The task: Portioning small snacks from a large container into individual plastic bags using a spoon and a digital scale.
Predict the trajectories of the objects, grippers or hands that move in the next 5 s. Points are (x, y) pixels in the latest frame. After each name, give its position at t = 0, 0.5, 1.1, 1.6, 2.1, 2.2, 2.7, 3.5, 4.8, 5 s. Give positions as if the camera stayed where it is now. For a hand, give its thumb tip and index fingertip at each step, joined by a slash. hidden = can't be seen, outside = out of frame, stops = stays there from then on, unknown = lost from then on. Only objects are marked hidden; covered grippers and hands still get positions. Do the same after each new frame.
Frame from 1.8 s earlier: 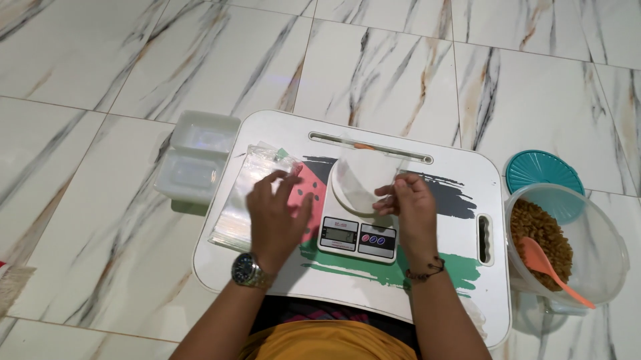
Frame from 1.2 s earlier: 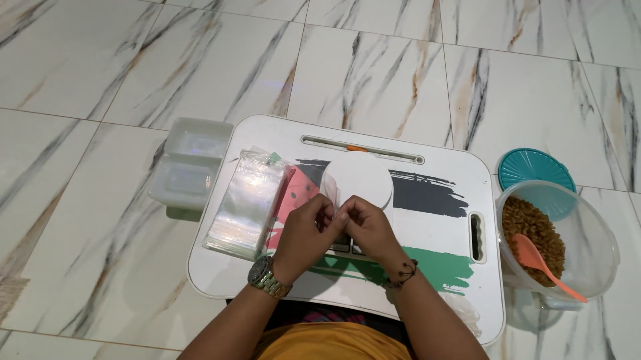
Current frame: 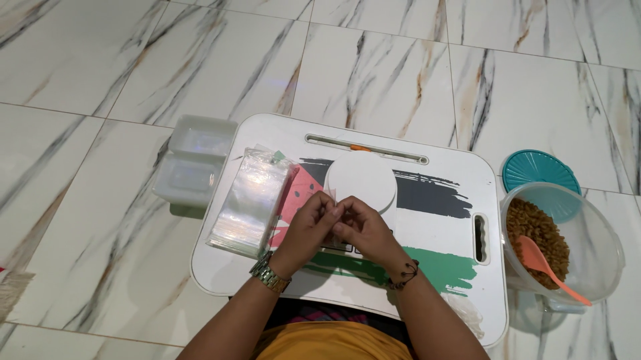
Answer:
left hand: (338, 207)/(336, 217) (336, 208)/(334, 212) (331, 207)/(334, 209) (335, 218)/(335, 210) (341, 209)/(340, 225) (339, 209)/(340, 225) (336, 211)/(330, 229) (342, 229)/(345, 185) (326, 222)/(325, 187) (348, 233)/(354, 197)
right hand: (335, 227)/(337, 219) (340, 223)/(337, 221) (344, 219)/(340, 219) (344, 212)/(338, 227) (345, 210)/(341, 226) (345, 210)/(341, 226) (350, 204)/(350, 225) (347, 211)/(349, 208) (350, 230)/(350, 201) (345, 232)/(343, 207)

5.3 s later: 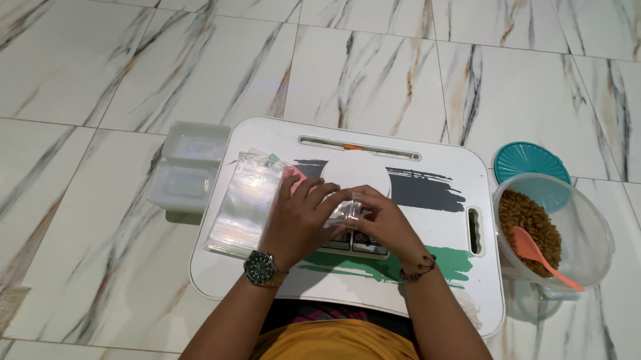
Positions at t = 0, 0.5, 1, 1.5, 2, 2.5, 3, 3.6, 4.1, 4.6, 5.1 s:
clear plastic bag: (340, 212) (350, 214) (291, 191) (320, 177) (331, 179) (326, 183) (327, 183) (328, 184) (328, 186) (329, 189) (316, 191)
orange plastic spoon: (536, 256) (536, 256) (536, 256) (572, 241) (573, 238) (573, 229) (566, 236) (575, 232) (581, 234) (582, 236) (577, 206)
left hand: (345, 223)/(349, 189) (348, 224)/(358, 193) (296, 176)/(303, 155) (293, 153)/(336, 137) (300, 160)/(345, 140) (309, 147)/(341, 131) (311, 148)/(341, 132) (310, 149)/(341, 134) (311, 149)/(342, 134) (312, 152)/(342, 137) (299, 159)/(318, 150)
right hand: (343, 221)/(341, 200) (342, 228)/(344, 212) (507, 223)/(511, 217) (550, 248)/(551, 265) (556, 251)/(556, 254) (562, 244)/(556, 238) (558, 251)/(549, 243) (563, 250)/(555, 243) (566, 253)/(560, 245) (569, 252)/(560, 248) (586, 230)/(582, 223)

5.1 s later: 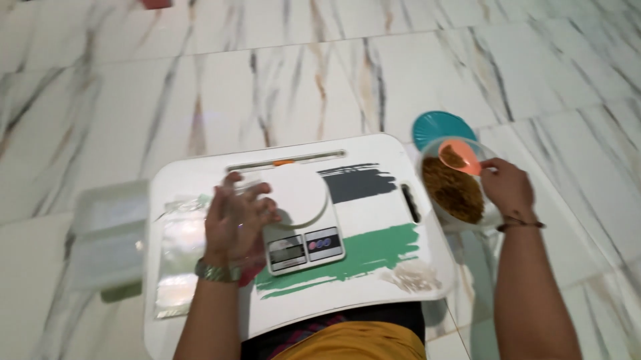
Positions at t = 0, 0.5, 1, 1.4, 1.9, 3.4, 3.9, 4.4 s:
clear plastic bag: (245, 215) (267, 214) (269, 213) (268, 214) (263, 222) (272, 211) (264, 218) (260, 219)
orange plastic spoon: (466, 160) (333, 158) (280, 168) (275, 168) (444, 147) (448, 180) (454, 147) (296, 157)
left hand: (217, 188)/(234, 173) (237, 186)/(273, 171) (242, 186)/(278, 174) (236, 184)/(275, 178) (230, 188)/(272, 172) (246, 182)/(284, 167) (228, 186)/(267, 170) (228, 185)/(268, 170)
right hand: (485, 175)/(481, 170) (366, 161)/(353, 157) (310, 164)/(302, 159) (304, 168)/(292, 157) (456, 167)/(455, 158) (463, 192)/(459, 190) (473, 165)/(470, 159) (329, 161)/(320, 155)

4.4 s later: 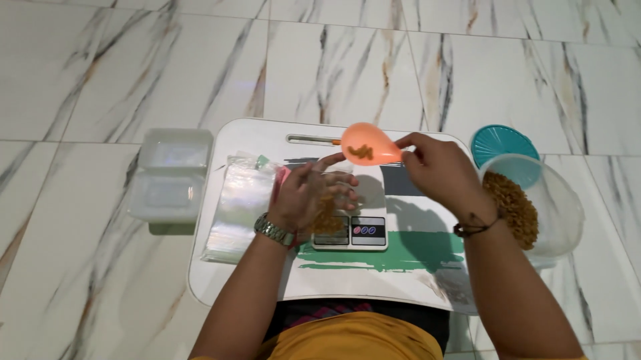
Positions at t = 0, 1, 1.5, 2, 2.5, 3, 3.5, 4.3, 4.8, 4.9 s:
orange plastic spoon: (379, 147) (358, 144) (527, 183) (512, 209) (528, 191) (430, 135) (349, 149) (517, 228) (516, 221) (516, 221)
right hand: (413, 158)/(402, 150) (393, 155)/(382, 140) (536, 205)/(540, 196) (527, 226)/(522, 224) (541, 213)/(536, 207) (462, 158)/(449, 144) (392, 159)/(373, 141) (541, 233)/(538, 237) (451, 178)/(449, 166) (410, 191)/(399, 173)

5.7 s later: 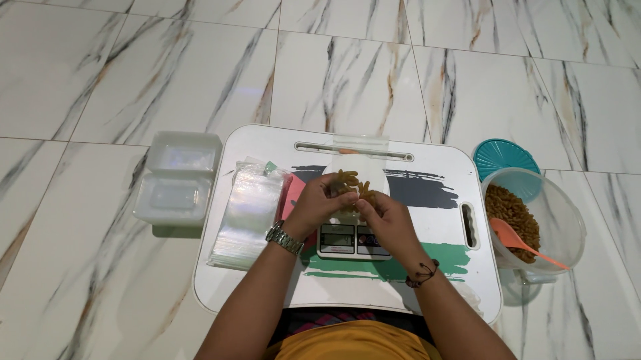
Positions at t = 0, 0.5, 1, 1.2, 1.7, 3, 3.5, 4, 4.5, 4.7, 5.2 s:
clear plastic bag: (356, 180) (355, 183) (370, 186) (372, 188) (365, 182) (366, 185) (366, 185) (380, 185) (379, 178) (365, 182) (361, 196)
left hand: (358, 195)/(354, 183) (359, 196)/(354, 199) (355, 192)/(350, 205) (355, 192)/(347, 207) (342, 180)/(341, 192) (319, 169)/(325, 173) (319, 168)/(325, 172) (317, 168)/(323, 171) (347, 179)/(351, 164) (345, 180)/(352, 173) (347, 196)/(353, 189)
right hand: (360, 202)/(357, 205) (367, 195)/(359, 203) (383, 188)/(377, 186) (380, 189)/(377, 181) (392, 184)/(389, 179) (417, 186)/(411, 183) (411, 185)/(407, 184) (394, 188)/(399, 184) (391, 193)/(399, 188) (377, 198)/(375, 187) (402, 189)/(391, 176)

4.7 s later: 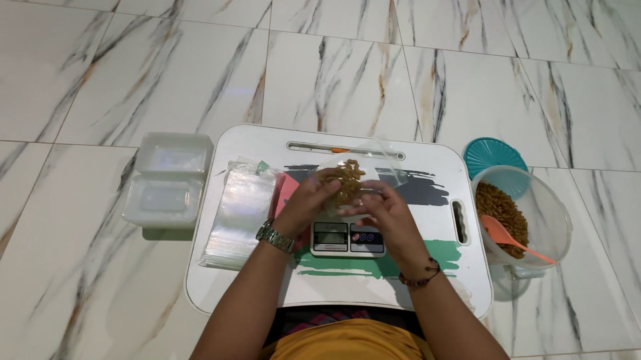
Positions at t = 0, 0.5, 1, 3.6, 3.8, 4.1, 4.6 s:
clear plastic bag: (356, 180) (352, 194) (349, 195) hidden hidden hidden hidden
left hand: (336, 179)/(343, 172) (338, 195)/(344, 188) (334, 195)/(341, 187) unknown
right hand: (368, 196)/(366, 185) (393, 187)/(381, 174) (381, 200)/(370, 183) (588, 356)/(604, 357) (609, 269)/(616, 262) (409, 175)/(408, 163) (333, 195)/(328, 190)

